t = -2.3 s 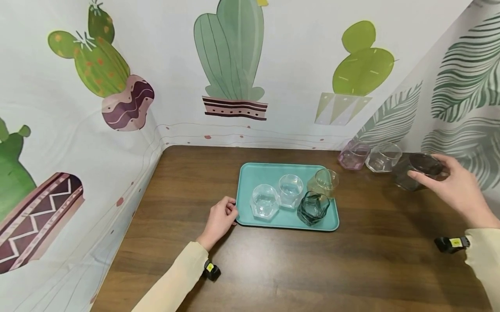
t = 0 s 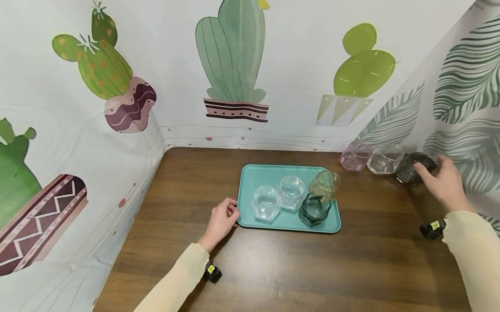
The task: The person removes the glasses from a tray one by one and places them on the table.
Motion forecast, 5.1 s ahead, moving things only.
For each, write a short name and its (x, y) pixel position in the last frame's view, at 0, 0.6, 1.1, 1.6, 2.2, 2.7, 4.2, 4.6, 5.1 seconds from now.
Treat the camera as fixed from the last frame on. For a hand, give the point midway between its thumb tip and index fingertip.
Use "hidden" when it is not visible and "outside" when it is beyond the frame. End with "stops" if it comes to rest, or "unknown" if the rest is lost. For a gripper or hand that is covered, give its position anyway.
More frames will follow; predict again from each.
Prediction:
amber glass: (324, 185) (324, 185) (324, 185) (324, 185) (324, 185) (324, 185) (325, 183) (335, 182) (358, 182)
right hand: (435, 160) (426, 160) (392, 167) (365, 176) (341, 184) (335, 184) (329, 180) (341, 177) (365, 179)

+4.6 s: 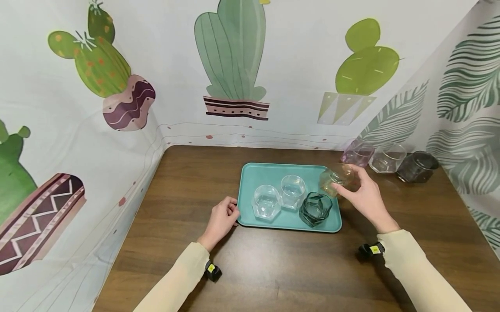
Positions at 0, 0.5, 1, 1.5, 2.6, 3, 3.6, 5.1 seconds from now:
amber glass: (336, 181) (359, 182) (385, 184) (400, 182) stops
right hand: (342, 176) (367, 178) (395, 178) (411, 180) (412, 176) (412, 176) (416, 173) (335, 201)

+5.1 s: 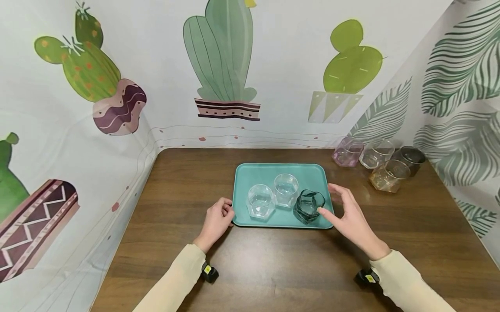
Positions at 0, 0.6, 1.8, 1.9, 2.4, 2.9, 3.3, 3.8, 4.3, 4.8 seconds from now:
dark green glass: (309, 206) (309, 206) (310, 206) (310, 206) (313, 207) (320, 205) (327, 202) (341, 202) (355, 200) (360, 191)
right hand: (327, 197) (317, 203) (313, 204) (313, 204) (317, 206) (322, 205) (330, 202) (345, 200) (361, 197) (364, 188)

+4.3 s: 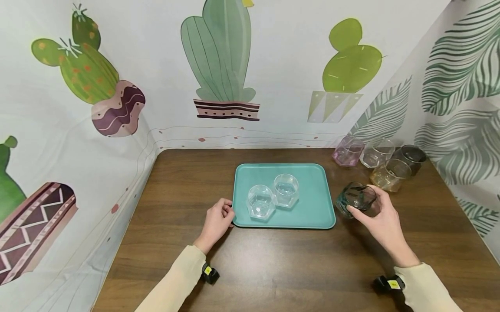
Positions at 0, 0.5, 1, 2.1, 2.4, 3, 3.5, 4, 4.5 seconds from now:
dark green glass: (355, 200) (361, 191) (356, 182) (357, 177) (356, 177) (358, 176) stops
right hand: (361, 197) (365, 188) (361, 179) (360, 175) (361, 176) (370, 176) (371, 177) (368, 179) (345, 182)

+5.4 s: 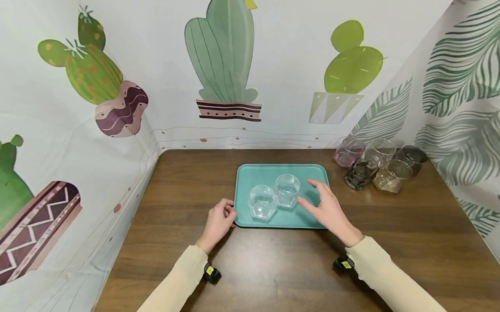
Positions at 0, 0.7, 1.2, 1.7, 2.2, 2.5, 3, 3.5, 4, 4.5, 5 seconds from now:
clear faceted glass: (287, 191) (287, 190) (288, 190) (293, 193) (303, 196) (311, 196) (332, 197) (358, 198) (388, 201) (413, 202) (426, 198)
right hand: (304, 189) (290, 189) (288, 188) (293, 191) (305, 194) (314, 194) (335, 194) (363, 197) (394, 199) (418, 200) (427, 200)

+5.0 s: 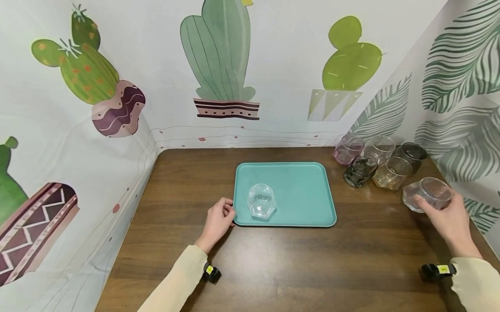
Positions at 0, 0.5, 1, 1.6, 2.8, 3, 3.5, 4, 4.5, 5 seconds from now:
right hand: (427, 198) (431, 190) (431, 188) (432, 189) (386, 182) (371, 180) (338, 180) (306, 184) (281, 191) (265, 198)

